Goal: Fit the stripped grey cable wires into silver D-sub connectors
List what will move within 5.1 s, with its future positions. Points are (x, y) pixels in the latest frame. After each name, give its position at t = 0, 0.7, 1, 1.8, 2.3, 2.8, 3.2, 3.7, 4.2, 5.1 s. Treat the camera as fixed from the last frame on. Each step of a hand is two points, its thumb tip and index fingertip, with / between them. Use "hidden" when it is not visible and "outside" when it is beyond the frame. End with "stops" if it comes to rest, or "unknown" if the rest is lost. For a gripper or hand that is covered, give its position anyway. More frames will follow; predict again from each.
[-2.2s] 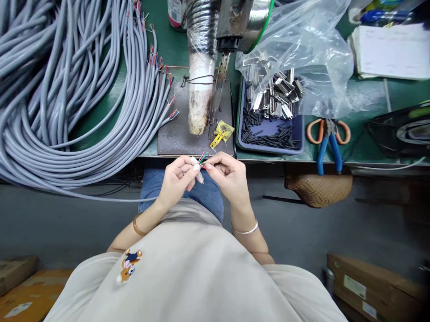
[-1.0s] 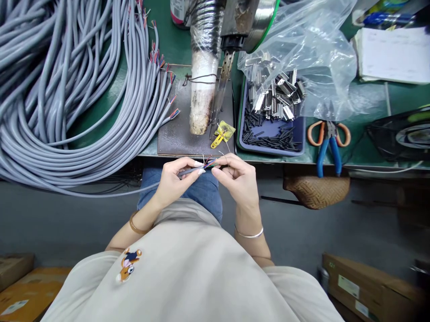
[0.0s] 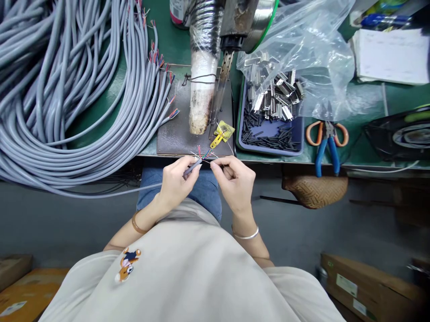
thin solder wire: (229, 147) (229, 147) (231, 145) (234, 140) (231, 138) (229, 134) (228, 132) (227, 145) hidden hidden
left hand: (199, 166)/(200, 167) (200, 166)/(203, 167) (203, 169)/(205, 168) (201, 168)/(205, 166) (203, 170)/(206, 169) (203, 169)/(204, 170) (207, 166)/(199, 166) (205, 166)/(199, 167) (203, 168)/(204, 170) (210, 168)/(201, 166)
right hand: (213, 163)/(212, 168) (216, 163)/(214, 167) (218, 162)/(217, 163) (221, 164)/(221, 166) (213, 164)/(211, 167) (211, 164)/(211, 169) (208, 169)/(209, 174) (210, 166)/(208, 165) (209, 163)/(208, 166) (208, 164)/(210, 168)

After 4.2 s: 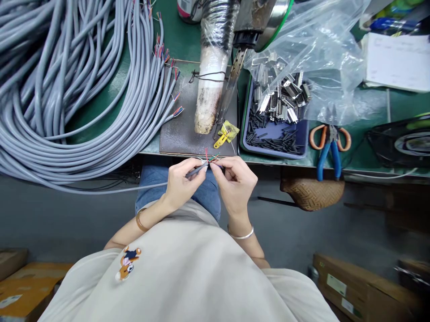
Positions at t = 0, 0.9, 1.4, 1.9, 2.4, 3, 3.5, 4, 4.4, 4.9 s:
grey cable with stripped wires: (196, 170) (197, 168) (195, 166) (192, 164) (201, 171) (189, 159) (191, 159) (192, 159) (193, 158) (195, 150)
silver D-sub connector: hidden hidden hidden hidden hidden (282, 152) (226, 166) (224, 168) (231, 149) (216, 146)
thin solder wire: hidden hidden (236, 149) (250, 123) (261, 105) (254, 112) (238, 133) (236, 144) (237, 138) hidden
left hand: (206, 168)/(207, 170) (214, 169)/(204, 167) (213, 168)/(198, 168) (209, 168)/(198, 169) (219, 174)/(211, 176) (204, 156)/(194, 158) (210, 158)/(196, 160) (212, 158)/(196, 162) (215, 158)/(201, 160) (217, 146)/(201, 153)

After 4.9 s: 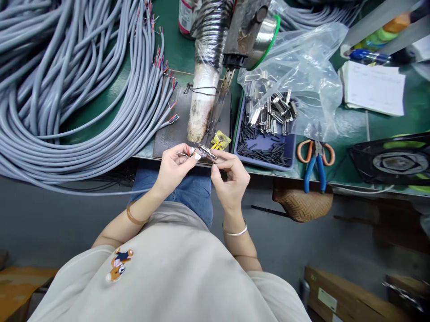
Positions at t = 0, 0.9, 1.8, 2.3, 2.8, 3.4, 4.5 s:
left hand: (207, 155)/(192, 160) (208, 152)/(194, 157) (201, 153)/(196, 157) (200, 155)/(198, 159) (200, 155)/(196, 160) (199, 157)/(201, 160) (206, 159)/(192, 162)
right hand: (213, 166)/(214, 171) (214, 161)/(214, 165) (213, 159)/(212, 163) (212, 159)/(211, 164) (211, 159)/(212, 163) (210, 161)/(210, 165) (212, 160)/(215, 166)

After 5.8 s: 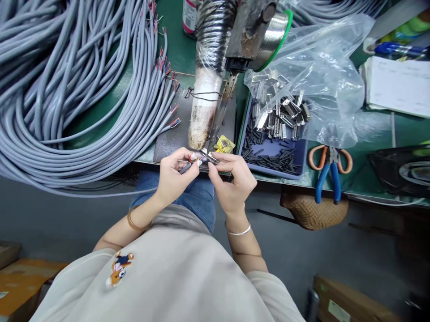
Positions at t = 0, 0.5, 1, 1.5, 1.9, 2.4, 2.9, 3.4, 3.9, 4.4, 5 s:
silver D-sub connector: (209, 157) (209, 156) (210, 156) (210, 156) (210, 156) (209, 158) (206, 162) (206, 161) (210, 154) (209, 159) (211, 172)
thin solder wire: hidden hidden hidden hidden hidden (226, 150) (236, 155) (224, 152) (225, 153) (225, 153) (227, 156)
left hand: (203, 163)/(197, 165) (203, 161)/(198, 164) (203, 160)/(196, 164) (205, 162)/(197, 163) (205, 160)/(197, 163) (202, 164)/(200, 166) (203, 168)/(191, 168) (203, 167)/(191, 166) (201, 160)/(195, 163) (205, 165)/(195, 164) (202, 175)/(196, 172)
right hand: (210, 163)/(212, 171) (208, 163)/(210, 170) (210, 164)/(212, 171) (211, 164)/(212, 172) (209, 165)/(210, 171) (211, 168)/(211, 173) (236, 177)/(243, 172) (212, 170)/(212, 174) (212, 164)/(213, 169) (211, 170)/(211, 174) (216, 176)/(217, 183)

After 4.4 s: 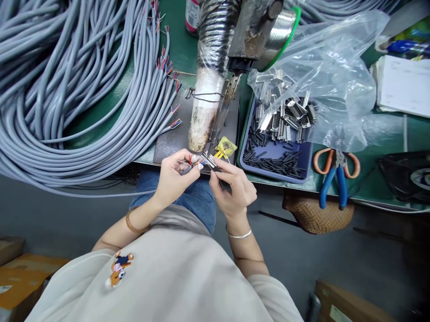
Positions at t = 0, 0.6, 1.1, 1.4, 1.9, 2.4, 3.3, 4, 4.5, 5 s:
grey cable with stripped wires: (188, 167) (188, 173) (188, 175) (188, 176) (190, 178) (188, 175) (186, 177) (185, 176) (183, 175) (187, 182)
silver D-sub connector: (210, 162) (211, 176) (210, 177) (209, 177) (209, 175) (209, 177) (206, 180) stops
thin solder wire: (226, 156) (228, 159) (223, 162) (223, 162) (223, 161) (224, 161) (223, 168) (223, 162) (234, 153) (223, 162)
left hand: (206, 167)/(195, 167) (201, 178)/(196, 175) (204, 183)/(202, 172) (205, 184)/(200, 177) (204, 187)/(200, 179) (206, 180)/(197, 174) (204, 186)/(195, 181) (206, 182)/(195, 178) (205, 179)/(193, 178) (210, 187)/(197, 182)
right hand: (211, 172)/(211, 177) (216, 180)/(217, 186) (208, 182)/(208, 189) (207, 182)/(207, 188) (208, 180)/(208, 186) (213, 182)/(213, 186) (203, 189)/(206, 196) (208, 183)/(207, 190) (238, 177)/(242, 185) (210, 179)/(211, 186)

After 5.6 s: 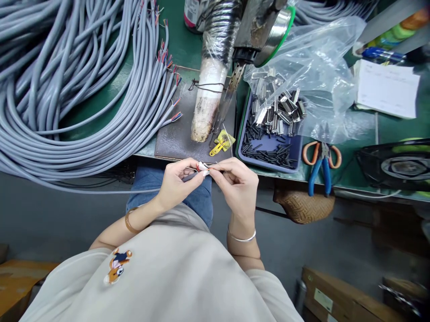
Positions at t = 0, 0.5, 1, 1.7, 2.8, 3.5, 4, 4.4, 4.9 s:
grey cable with stripped wires: (193, 173) (197, 174) (193, 175) (167, 173) (189, 168) (190, 159) stops
silver D-sub connector: (210, 170) (216, 191) (213, 175) (190, 187) (206, 165) (210, 152) stops
thin solder wire: (230, 143) (228, 151) (228, 151) (240, 156) (227, 151) hidden hidden hidden hidden
left hand: (212, 174)/(204, 173) (215, 180)/(203, 182) (212, 174)/(203, 178) (173, 173)/(167, 173) (206, 173)/(196, 172) (208, 158)/(200, 160) (211, 156)/(202, 161) (207, 153)/(202, 159) (207, 157)/(202, 160)
right hand: (211, 169)/(208, 168) (213, 177)/(208, 178) (223, 171)/(217, 170) (254, 184)/(260, 175) (214, 170)/(214, 172) (216, 164)/(218, 168) (218, 161)/(219, 166) (217, 159)/(219, 164) (216, 162)/(218, 168)

